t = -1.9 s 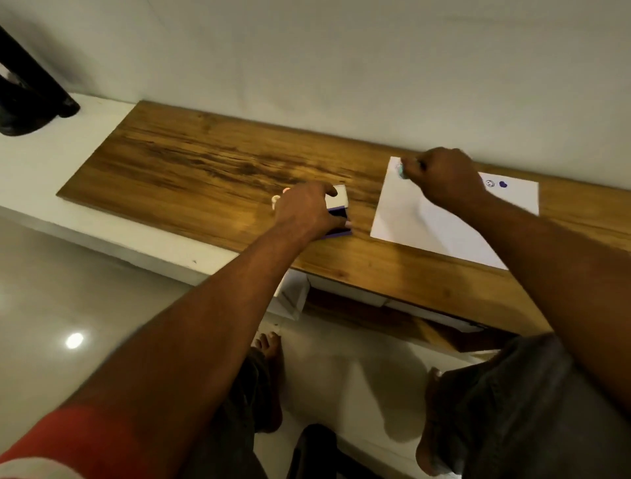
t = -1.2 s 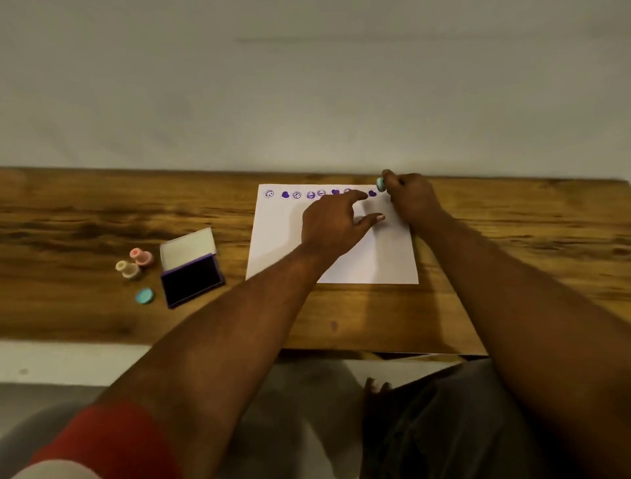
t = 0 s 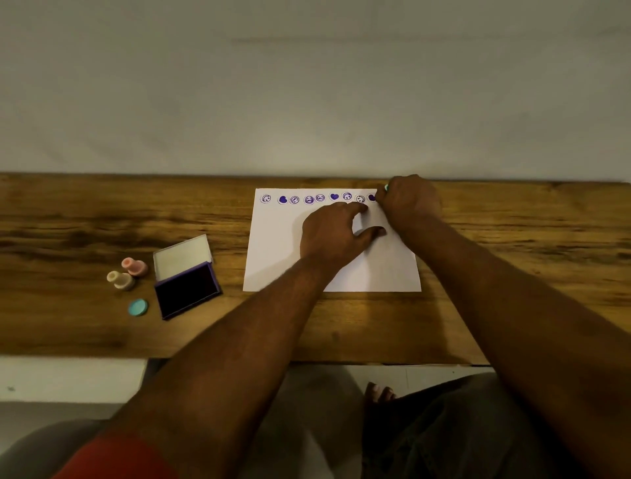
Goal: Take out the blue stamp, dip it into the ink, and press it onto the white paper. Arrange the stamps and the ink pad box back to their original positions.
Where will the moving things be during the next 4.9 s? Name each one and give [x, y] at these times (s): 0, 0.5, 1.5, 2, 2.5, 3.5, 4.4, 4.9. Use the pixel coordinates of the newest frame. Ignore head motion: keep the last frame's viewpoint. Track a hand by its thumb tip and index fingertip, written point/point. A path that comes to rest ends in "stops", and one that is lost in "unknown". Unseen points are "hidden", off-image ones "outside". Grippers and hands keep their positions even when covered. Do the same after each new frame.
blue stamp: [385, 189] [389, 190] [262, 188] [131, 281] [132, 305] [133, 308] [116, 299] [116, 299]
left hand: [383, 223]/[360, 200] [385, 223]/[362, 199] [189, 292]/[173, 282] [141, 322]/[116, 301] [146, 313]/[125, 299] [146, 315]/[131, 310] [119, 307]/[98, 315] [182, 318]/[148, 334]
right hand: [382, 182]/[397, 190] [384, 183]/[400, 194] [260, 185]/[272, 199] [124, 289]/[124, 269] [127, 307]/[121, 289] [136, 299]/[127, 287] [187, 266]/[184, 235] [176, 257]/[175, 241]

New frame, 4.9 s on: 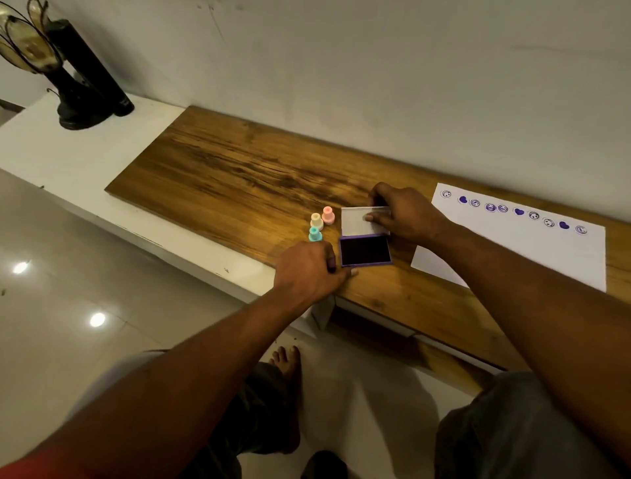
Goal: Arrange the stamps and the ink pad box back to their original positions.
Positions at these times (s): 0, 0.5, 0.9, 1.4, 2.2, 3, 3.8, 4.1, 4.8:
purple ink pad box with white lid: [365, 239] [363, 249] [363, 249] [365, 251] [366, 258] [366, 257] [369, 255] [371, 255] [372, 249]
left hand: [357, 267]/[328, 269] [355, 267]/[327, 269] [355, 267]/[327, 267] [356, 266]/[328, 267] [362, 266]/[333, 262] [360, 257]/[335, 262] [363, 257]/[337, 260] [365, 257]/[339, 255] [357, 257]/[352, 257]
right hand: [365, 218]/[368, 205] [368, 235]/[366, 228] [371, 258]/[367, 244] [371, 269]/[364, 246] [372, 280]/[362, 247] [372, 274]/[362, 245] [392, 276]/[385, 232] [393, 271]/[386, 235] [360, 260]/[380, 212]

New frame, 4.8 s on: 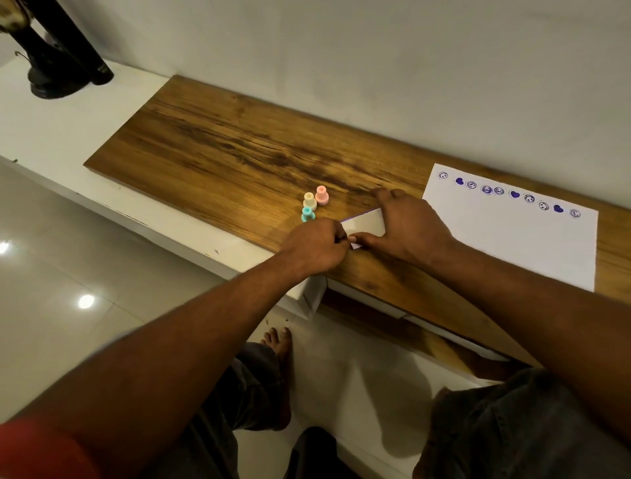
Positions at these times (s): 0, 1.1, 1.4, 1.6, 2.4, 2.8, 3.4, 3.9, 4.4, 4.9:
purple ink pad box with white lid: [364, 226] [369, 158] [369, 158] [371, 158] [337, 142] stops
pink stamp: [321, 195] [321, 195] [321, 195] [321, 195] [321, 195] [318, 189] [359, 138] [359, 138] [355, 134] [355, 134]
pale yellow stamp: [310, 201] [310, 201] [310, 201] [310, 201] [310, 201] [310, 201] [310, 201] [310, 201] [310, 201] [330, 165]
left hand: [349, 236]/[343, 236] [336, 190]/[335, 190] [330, 189]/[328, 186] [329, 189]/[325, 187] [293, 178]/[289, 177] [292, 194]/[286, 193] stops
right hand: [351, 238]/[373, 190] [380, 191]/[383, 152] [380, 192]/[383, 151] [382, 192]/[387, 148] [332, 191]/[323, 163] [318, 191]/[316, 178] [357, 138]/[365, 134] [356, 136]/[367, 124] [315, 198]/[294, 181] [324, 170]/[332, 163]

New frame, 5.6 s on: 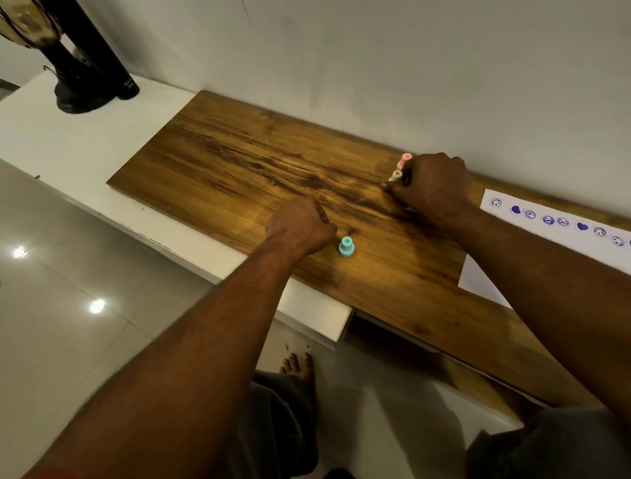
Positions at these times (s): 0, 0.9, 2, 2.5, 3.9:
blue stamp: [346, 247] [346, 247] [387, 195] stops
left hand: [331, 225]/[323, 224] [331, 225]/[321, 223] [336, 224]/[325, 222] [341, 222]/[328, 221] [513, 307]/[501, 255]
right hand: [383, 179]/[411, 181] [355, 214]/[358, 190] [372, 199]/[398, 195] [411, 208]/[439, 154] [607, 298]/outside

